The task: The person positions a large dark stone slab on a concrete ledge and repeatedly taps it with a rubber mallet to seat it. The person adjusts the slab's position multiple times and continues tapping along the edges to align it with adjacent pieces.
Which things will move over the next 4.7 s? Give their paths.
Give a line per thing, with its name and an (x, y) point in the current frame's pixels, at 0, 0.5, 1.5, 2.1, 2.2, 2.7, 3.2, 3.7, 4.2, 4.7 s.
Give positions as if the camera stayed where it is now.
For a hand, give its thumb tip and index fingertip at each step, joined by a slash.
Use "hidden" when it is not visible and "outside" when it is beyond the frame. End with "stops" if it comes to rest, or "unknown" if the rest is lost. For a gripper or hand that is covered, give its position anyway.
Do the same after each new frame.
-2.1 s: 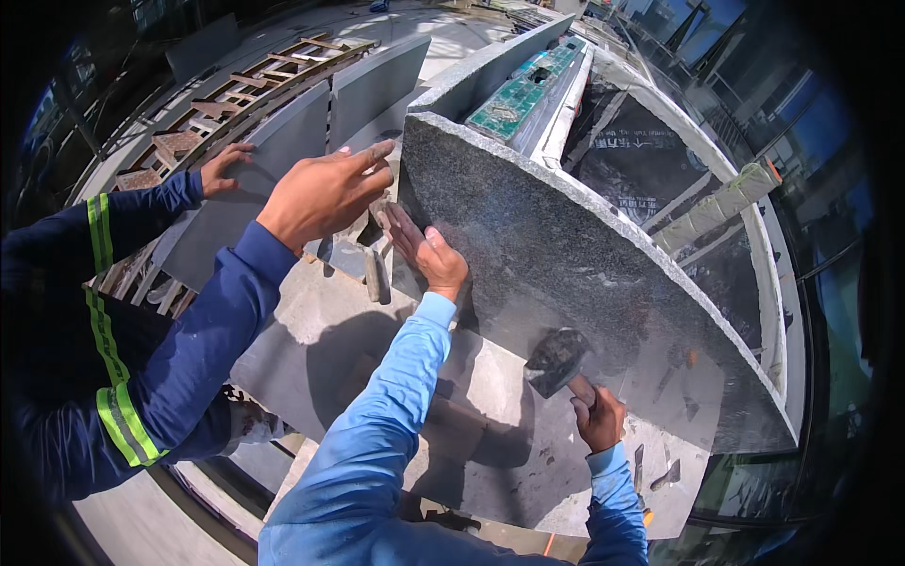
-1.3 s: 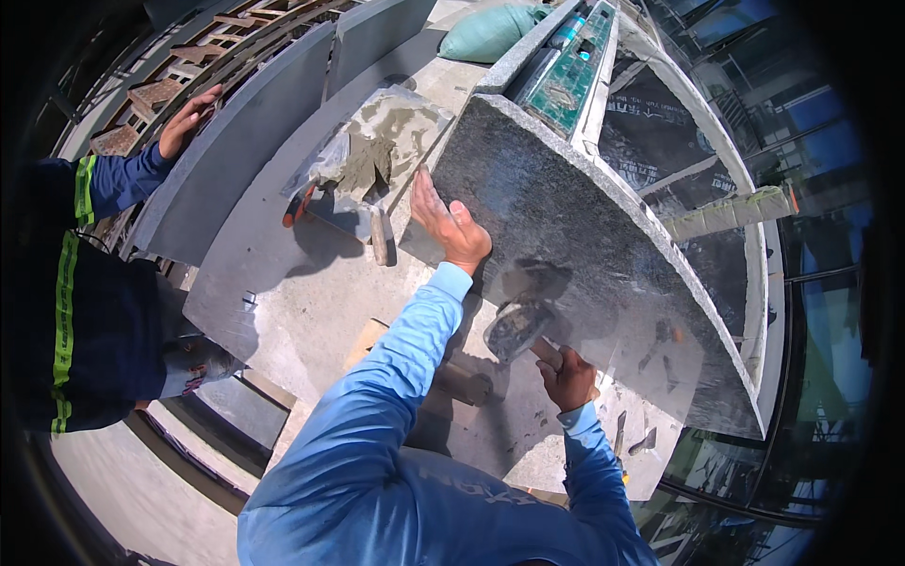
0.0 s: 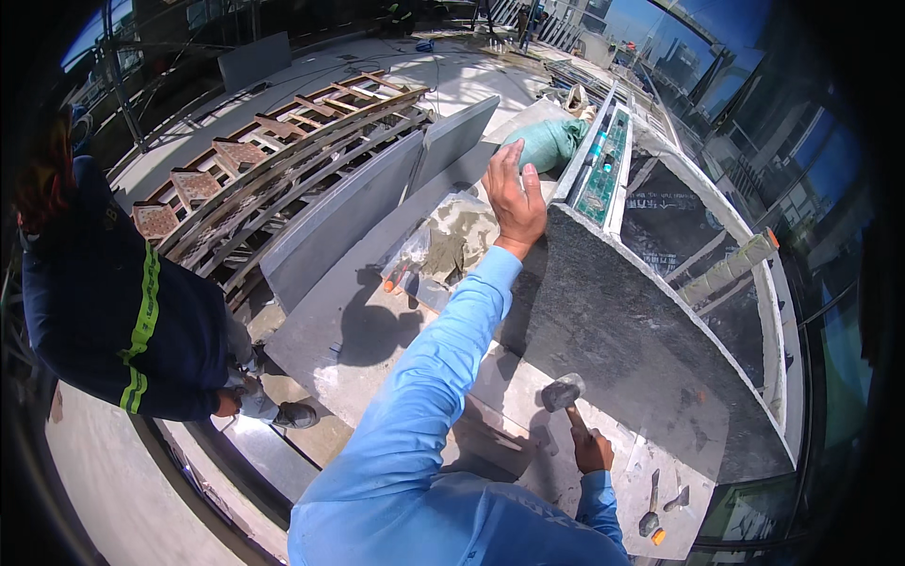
rubber mallet with wooden handle: (568, 405) (535, 452) (564, 408) (576, 391) (588, 364) (578, 376) (592, 499) (628, 503) (653, 490) (627, 460)
large dark stone slab: (608, 318) (608, 318) (620, 341) (610, 319) (612, 312) (631, 326) (661, 369) (723, 437) (723, 437) (712, 434)
left hand: (530, 168)/(520, 141) (710, 206)/(714, 207) (625, 233)/(605, 234) (633, 232)/(614, 236) (633, 230)/(614, 235) (625, 232)/(608, 235) (629, 234)/(619, 217) (750, 408)/(766, 383) stops
right hand: (574, 429)/(586, 441) (539, 477)/(554, 487) (564, 433)/(576, 434) (570, 387)/(591, 380) (579, 372)/(600, 370) (584, 400)/(600, 408) (568, 516)/(562, 520) (625, 499)/(617, 498) (649, 484)/(643, 482) (624, 451)/(618, 451)

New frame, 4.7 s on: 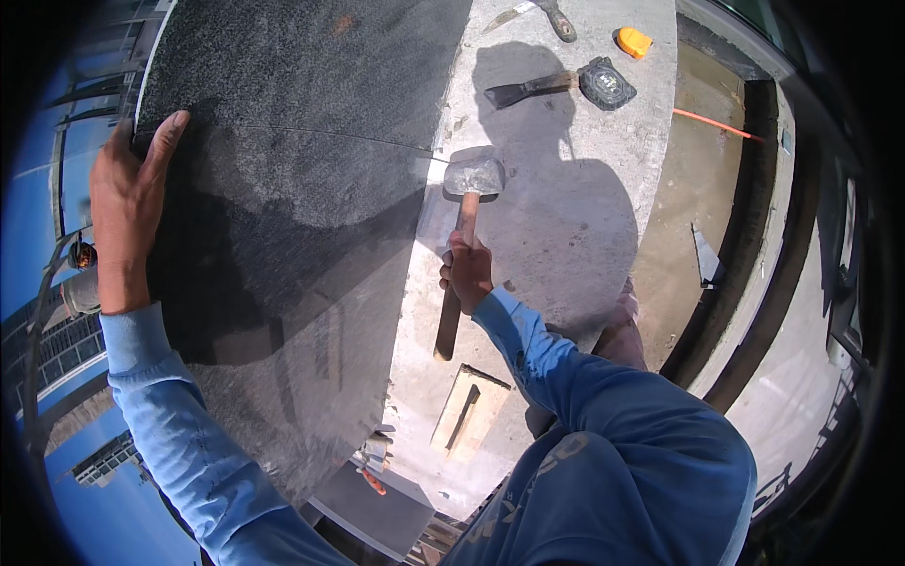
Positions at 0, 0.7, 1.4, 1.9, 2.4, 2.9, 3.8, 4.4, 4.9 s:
rubber mallet with wooden handle: (468, 209) (456, 202) (463, 212) (420, 207) (442, 195) (490, 216) (460, 219) (461, 202) (485, 233)
large dark stone slab: (290, 262) (297, 253) (294, 265) (297, 254) (300, 272) (307, 300) (260, 269) stops
left hand: (183, 115)/(145, 147) (180, 115)/(146, 138) (186, 106)/(150, 129) (188, 104)/(156, 142) (205, 115)/(161, 113) (322, 170)/(318, 124) (351, 182)/(357, 144) stops
right hand: (452, 233)/(452, 247) (440, 232)/(441, 244) (439, 242)/(437, 258) (402, 226)/(403, 240) (422, 230)/(424, 238) (460, 242)/(460, 251) (421, 236)/(426, 239) (443, 235)/(443, 242) (449, 248)/(446, 259)

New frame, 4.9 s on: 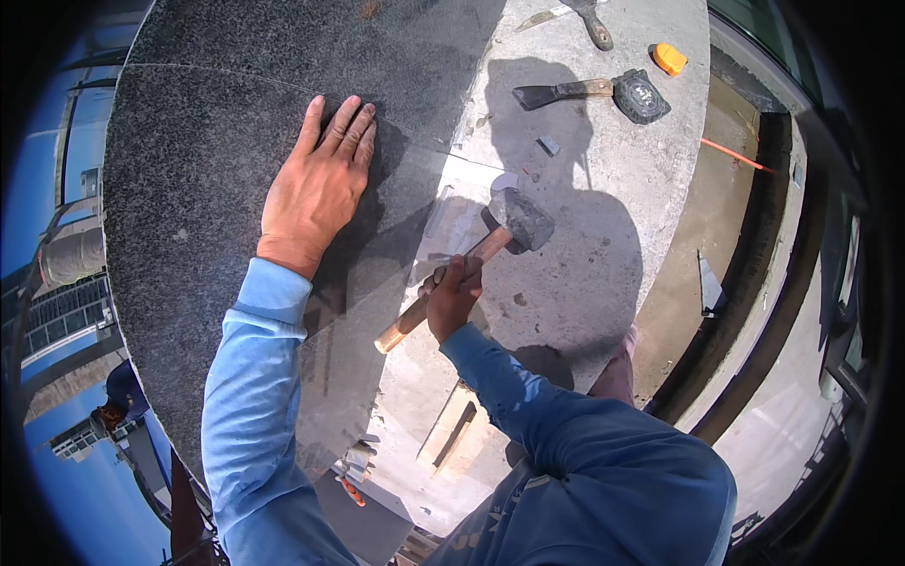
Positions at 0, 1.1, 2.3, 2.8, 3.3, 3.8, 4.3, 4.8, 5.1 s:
rubber mallet with wooden handle: (496, 241) (489, 221) (442, 192) (428, 212) (469, 216) (488, 216) (499, 225) (489, 201) (503, 206)
large dark stone slab: (247, 255) (245, 249) (244, 239) (247, 238) (250, 246) (228, 268) (230, 407) (314, 287) (343, 241)
left hand: (361, 162)/(371, 123) (369, 152)/(372, 117) (365, 149)/(369, 120) (371, 146)/(375, 117) (368, 150)/(375, 116) (322, 132)/(303, 85) (249, 64)/(152, 36) (344, 284)/(314, 327) (372, 280)/(344, 321)
right hand: (456, 253)/(451, 265) (469, 239)/(455, 257) (430, 226)/(419, 250) (413, 240)/(411, 262) (419, 244)/(417, 263) (498, 248)/(509, 266) (531, 198)/(524, 176) (529, 195)/(537, 173) (538, 183)/(530, 157)

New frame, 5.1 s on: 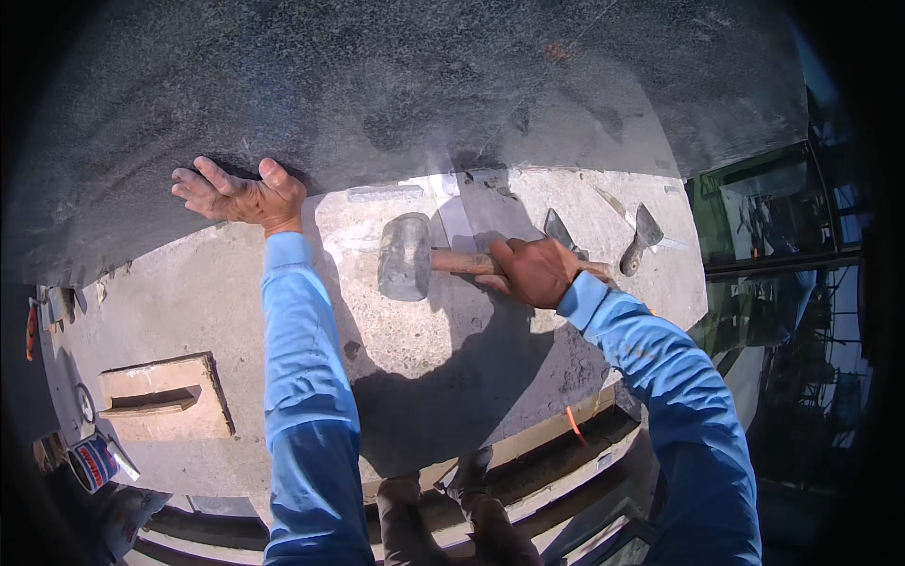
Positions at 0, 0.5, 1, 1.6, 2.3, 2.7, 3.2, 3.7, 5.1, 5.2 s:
rubber mallet with wooden handle: (444, 260) (451, 328) (453, 317) (468, 213) (462, 290) (455, 298) (448, 359) (448, 359) (402, 206) (390, 211)
large dark stone slab: (311, 92) (300, 130) (300, 146) (331, 128) (326, 125) (316, 127) (289, 144) (298, 150) (287, 134) (229, 147)
left hand: (269, 158)/(197, 154) (269, 154)/(197, 150) (265, 156)/(191, 152) (269, 151)/(192, 145) (257, 150)/(183, 154) (262, 155)/(188, 149) (264, 156)/(190, 155) (268, 155)/(196, 150) (249, 161)/(191, 154) (256, 162)/(203, 149)
right hand: (485, 280)/(503, 257) (503, 316)/(507, 277) (508, 306)/(511, 259) (521, 209)/(536, 174) (507, 289)/(515, 241) (496, 287)/(505, 242) (438, 249)/(413, 215) (532, 308)/(520, 264) (434, 214)/(465, 194) (427, 220)/(459, 199)

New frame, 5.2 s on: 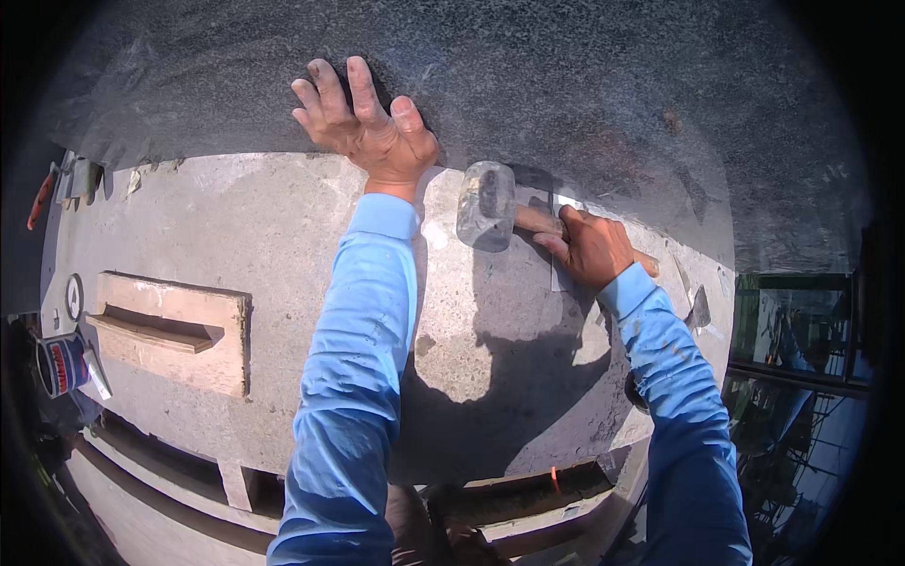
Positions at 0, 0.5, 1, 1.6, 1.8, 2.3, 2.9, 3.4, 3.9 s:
rubber mallet with wooden handle: (519, 216) (506, 222) (299, 278) (172, 124) (107, 241) (100, 198) (77, 160) (335, 176) (352, 213)
large dark stone slab: (382, 71) (303, 9) hidden hidden hidden hidden hidden outside (400, 3)
left hand: (402, 103)/(352, 57) (424, 102)/(399, 66) unknown
right hand: (536, 238)/(568, 228) (538, 247)/(568, 244) (389, 280)/(410, 231) (247, 155)/(312, 131) (199, 267)/(256, 200) (175, 183)/(238, 133) (106, 186)/(147, 163) (386, 284)/(459, 245) (347, 291)/(383, 262)

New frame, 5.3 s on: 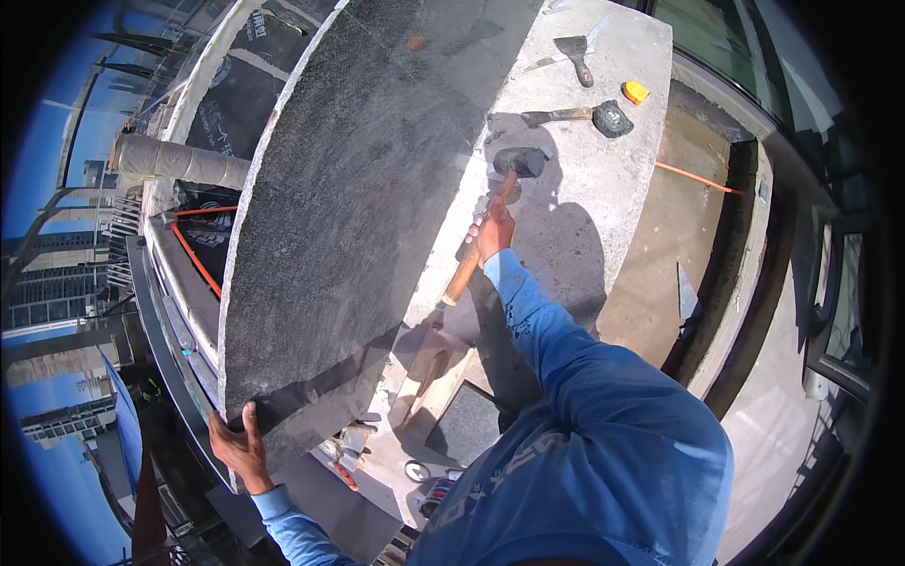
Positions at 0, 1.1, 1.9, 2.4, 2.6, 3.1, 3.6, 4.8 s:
rubber mallet with wooden handle: (509, 184) (479, 191) (484, 186) (509, 191) (469, 174) (469, 169) (573, 179) (494, 180)
large dark stone slab: (339, 241) (330, 250) (325, 250) (315, 265) (319, 252) (345, 216) (378, 185) (388, 177)
left hand: (249, 404)/(213, 409) (248, 397)/(219, 410) (252, 393)/(226, 412) (251, 396)/(226, 416) (252, 390)/(226, 411) (240, 318)/(194, 317) (374, 27)/(331, 16) (376, 28)/(335, 17)
right hand: (495, 200)/(487, 207) (477, 196)/(466, 215) (482, 193)/(472, 211) (509, 196)/(492, 214) (497, 184)/(475, 199) (466, 177)/(452, 198) (552, 183)/(528, 183) (493, 189)/(477, 208)

